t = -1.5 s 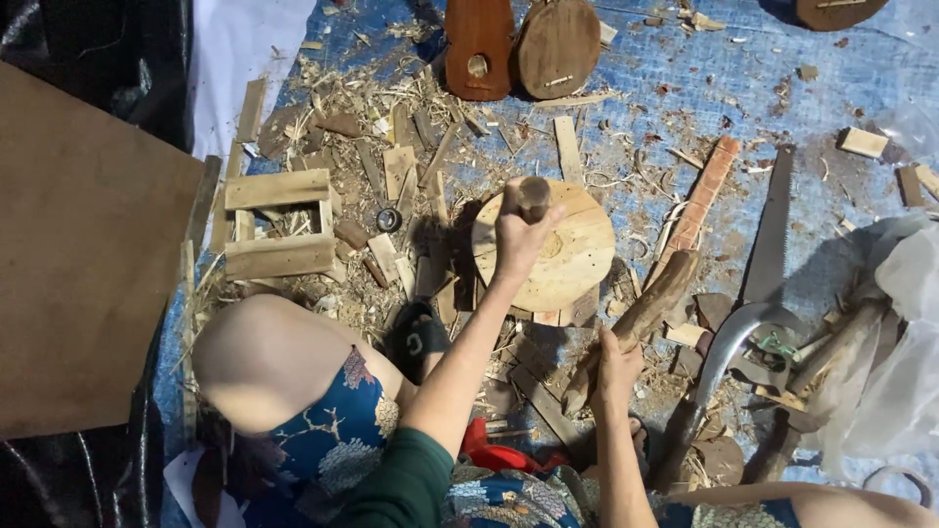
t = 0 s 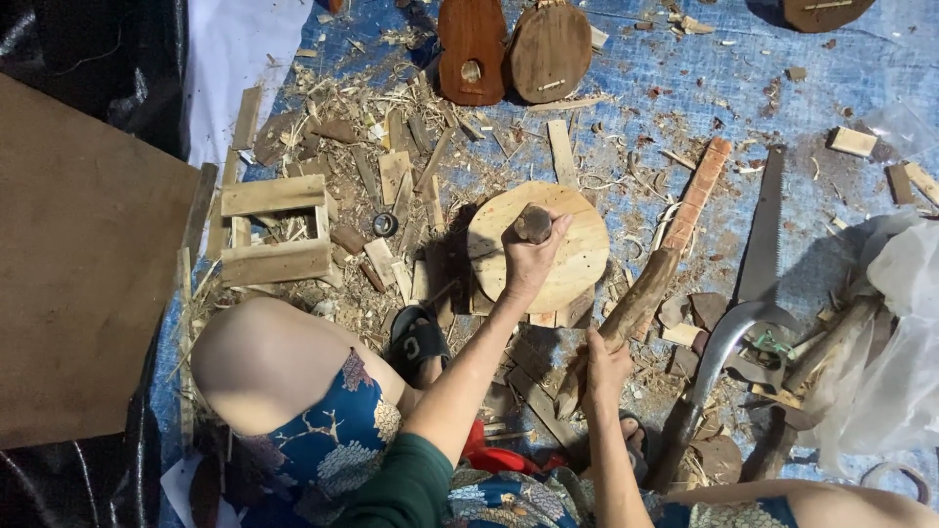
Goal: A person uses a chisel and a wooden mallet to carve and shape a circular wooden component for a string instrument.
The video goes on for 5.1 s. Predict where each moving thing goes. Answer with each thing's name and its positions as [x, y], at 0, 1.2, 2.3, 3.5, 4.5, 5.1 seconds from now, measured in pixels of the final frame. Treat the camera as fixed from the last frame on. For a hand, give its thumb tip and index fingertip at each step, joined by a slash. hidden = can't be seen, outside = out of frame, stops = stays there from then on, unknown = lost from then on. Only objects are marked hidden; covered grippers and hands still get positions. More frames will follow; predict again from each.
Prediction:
wooden-handled chisel: [533, 229] [581, 228] [552, 234] [592, 310] [566, 231] [567, 229]
wooden club mallet: [622, 326] [711, 230] [579, 249] [647, 321] [604, 273] [631, 255]
left hand: [573, 218]/[562, 224] [602, 233]/[600, 220] [579, 224]/[572, 225] [627, 306]/[615, 313] [583, 230]/[578, 224] [592, 227]/[576, 221]
right hand: [590, 332]/[596, 339] [622, 317]/[666, 307] [567, 320]/[597, 309] [610, 334]/[625, 334] [596, 345]/[623, 317] [589, 332]/[633, 322]

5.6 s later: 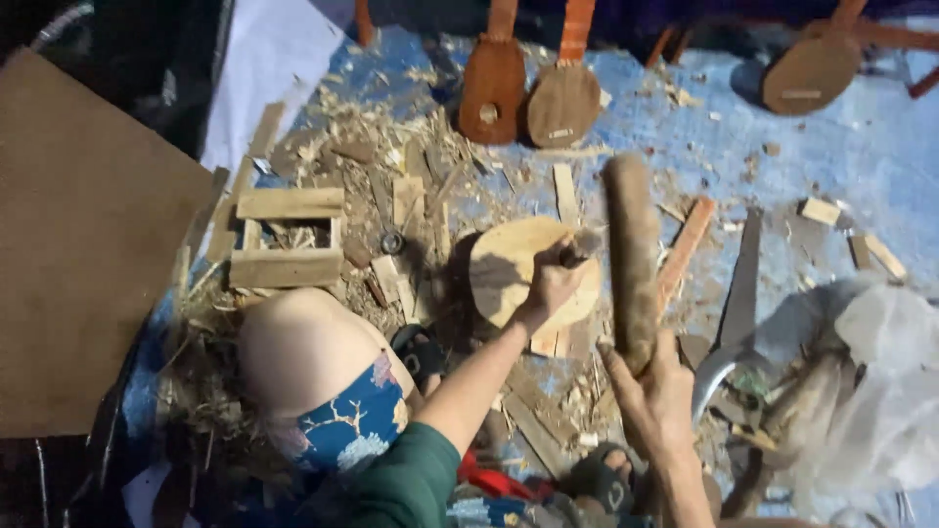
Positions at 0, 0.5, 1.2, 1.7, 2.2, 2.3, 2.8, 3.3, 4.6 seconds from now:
wooden-handled chisel: [574, 252] [571, 261] [592, 326] [562, 352] [509, 253] [501, 243] [518, 249] [524, 248] [553, 250]
wooden club mallet: [634, 271] [606, 279] [600, 324] [593, 336] stops
left hand: [594, 256]/[586, 254] [585, 260]/[589, 251] [612, 326]/[604, 325] [589, 368]/[577, 366] [540, 234]/[527, 243] [523, 219]/[516, 228] [551, 231]/[542, 240] [556, 231]/[546, 244] [589, 241]/[573, 254]
right hand: [598, 353]/[640, 338] [588, 353]/[615, 341] [569, 363]/[586, 371] [571, 379]/[596, 382] [570, 370]/[594, 376] [567, 368]/[591, 374] stops

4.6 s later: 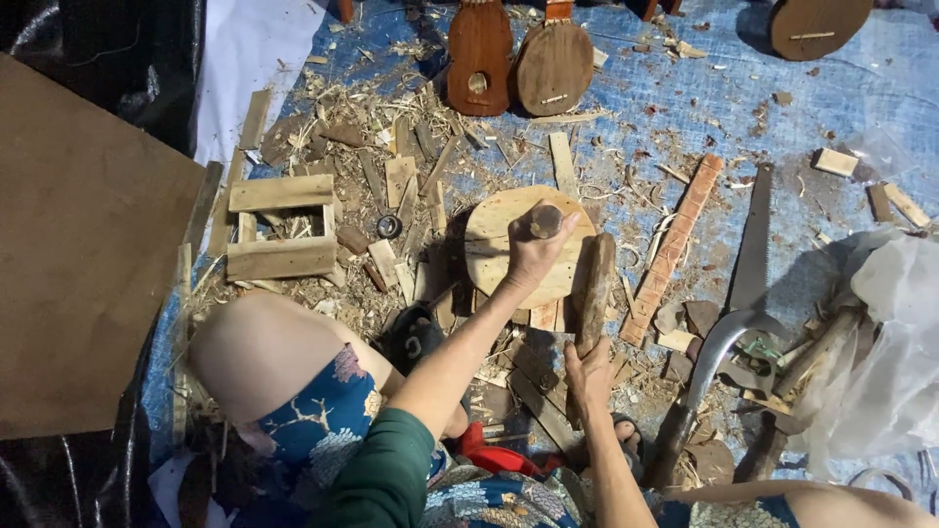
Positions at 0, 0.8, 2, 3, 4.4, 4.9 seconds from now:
wooden-handled chisel: [543, 226] [567, 231] [541, 233] [577, 314] [460, 217] [504, 206]
wooden club mallet: [593, 311] [622, 245] [571, 244] [563, 282] [634, 304] [642, 291]
round pale wooden disc: [531, 246] [531, 246] [531, 246] [531, 246] [538, 263] [530, 272]
left hand: [579, 214]/[564, 228] [584, 238]/[582, 233] [570, 228]/[563, 231] [604, 317]/[596, 308] [482, 217]/[467, 219] [542, 200]/[531, 200]
right hand: [565, 341]/[587, 347] [625, 325]/[654, 298] [565, 326]/[595, 301] [568, 344]/[576, 343] [603, 323]/[622, 319] [609, 308]/[624, 306]

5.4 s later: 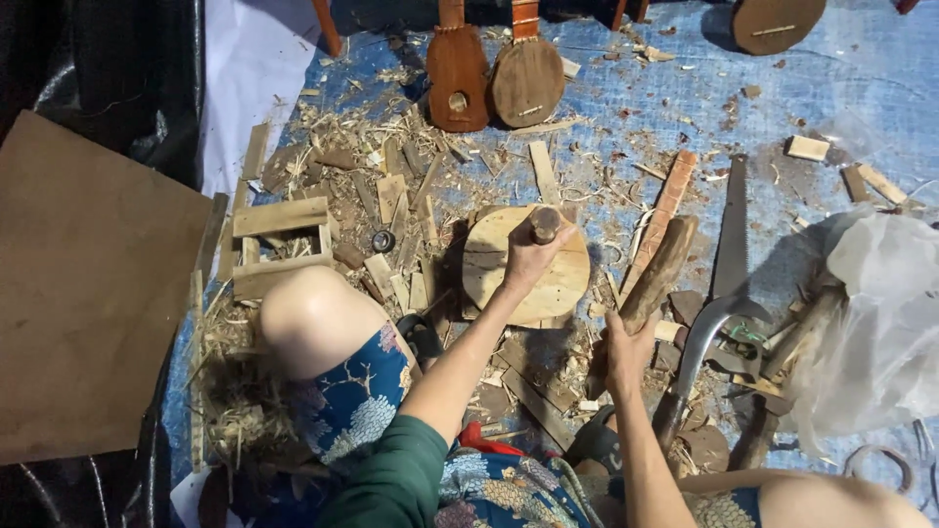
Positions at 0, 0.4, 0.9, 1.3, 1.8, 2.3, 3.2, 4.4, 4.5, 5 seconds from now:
wooden-handled chisel: [543, 229] [536, 232] [545, 238] [549, 237] [558, 246] [562, 252] [559, 259] [600, 329] [595, 329] [580, 302]
wooden club mallet: [647, 293] [651, 314] [649, 316] [648, 317] [627, 317] [649, 257] [628, 251] [594, 307] [593, 304] [587, 289]
left hand: [577, 228]/[562, 226] [570, 228]/[561, 229] [574, 237]/[568, 237] [580, 236]/[572, 235] [586, 246]/[580, 244] [583, 256]/[580, 249] [577, 266]/[575, 252] [626, 338]/[631, 334] [619, 344]/[624, 342] [598, 305]/[603, 296]
right hand: [613, 311]/[634, 306] [614, 324]/[630, 331] [609, 329]/[626, 334] [611, 329]/[629, 333] [585, 332]/[613, 324] [610, 327]/[662, 259] [596, 326]/[641, 253] [583, 361]/[588, 364] [581, 359]/[584, 360] [575, 347]/[597, 328]

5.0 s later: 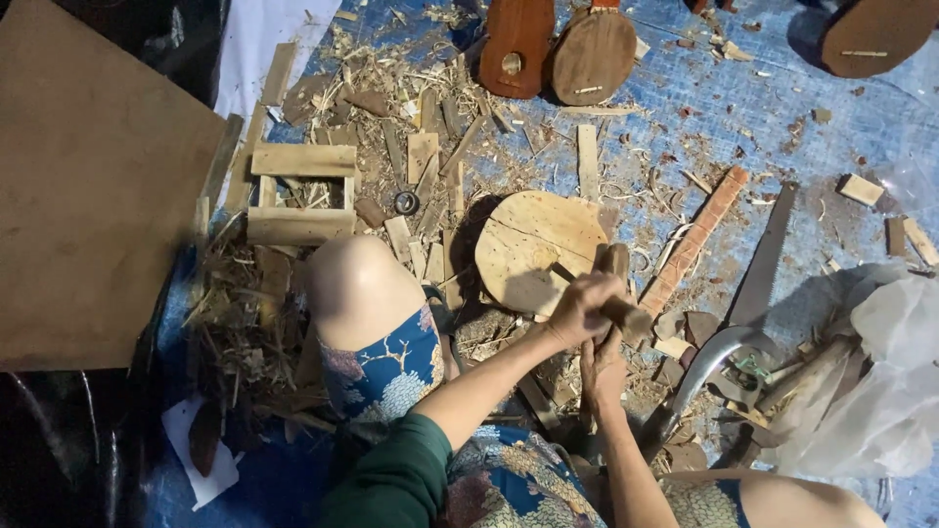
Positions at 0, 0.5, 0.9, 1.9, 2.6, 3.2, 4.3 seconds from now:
wooden-handled chisel: [602, 299] [510, 231] [524, 234] [524, 235] [526, 235] [536, 236] [582, 246]
wooden club mallet: [609, 286] [603, 305] [605, 308] [603, 307] [605, 308] [604, 305] [608, 265]
left hand: [619, 305]/[628, 298] [543, 214]/[528, 223] [562, 219]/[546, 238] [558, 220]/[543, 239] [564, 221]/[547, 240] [577, 229]/[561, 242] [604, 251]/[605, 246]
right hand: [586, 341]/[611, 327] [577, 331]/[622, 303] [579, 330]/[624, 303] [579, 332]/[623, 305] [578, 330]/[622, 305] [578, 331]/[622, 304] [627, 323]/[653, 253]

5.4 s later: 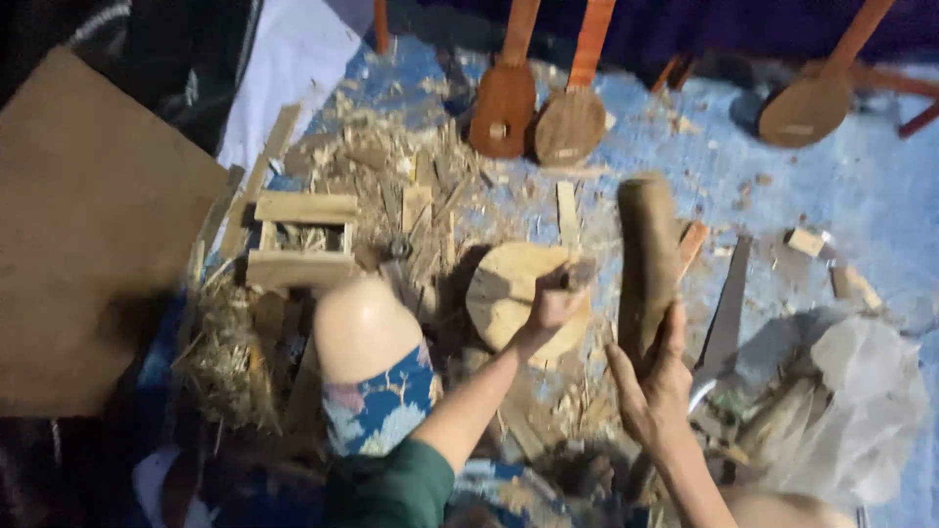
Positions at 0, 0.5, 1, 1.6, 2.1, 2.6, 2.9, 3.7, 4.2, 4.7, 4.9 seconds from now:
wooden-handled chisel: [569, 280] [564, 288] [587, 333] [587, 346] [499, 269] [521, 277] stops
wooden club mallet: [646, 279] [605, 301] [578, 320] [566, 327] [565, 337] stops
left hand: [584, 289]/[588, 272] [572, 296]/[581, 288] [597, 339]/[602, 330] [603, 346]/[608, 345] [527, 249]/[515, 258] [557, 270]/[542, 280] stops
right hand: [610, 352]/[657, 290] [585, 357]/[627, 298] [557, 364]/[574, 357] [556, 381]/[569, 369] [553, 373]/[581, 335] stops

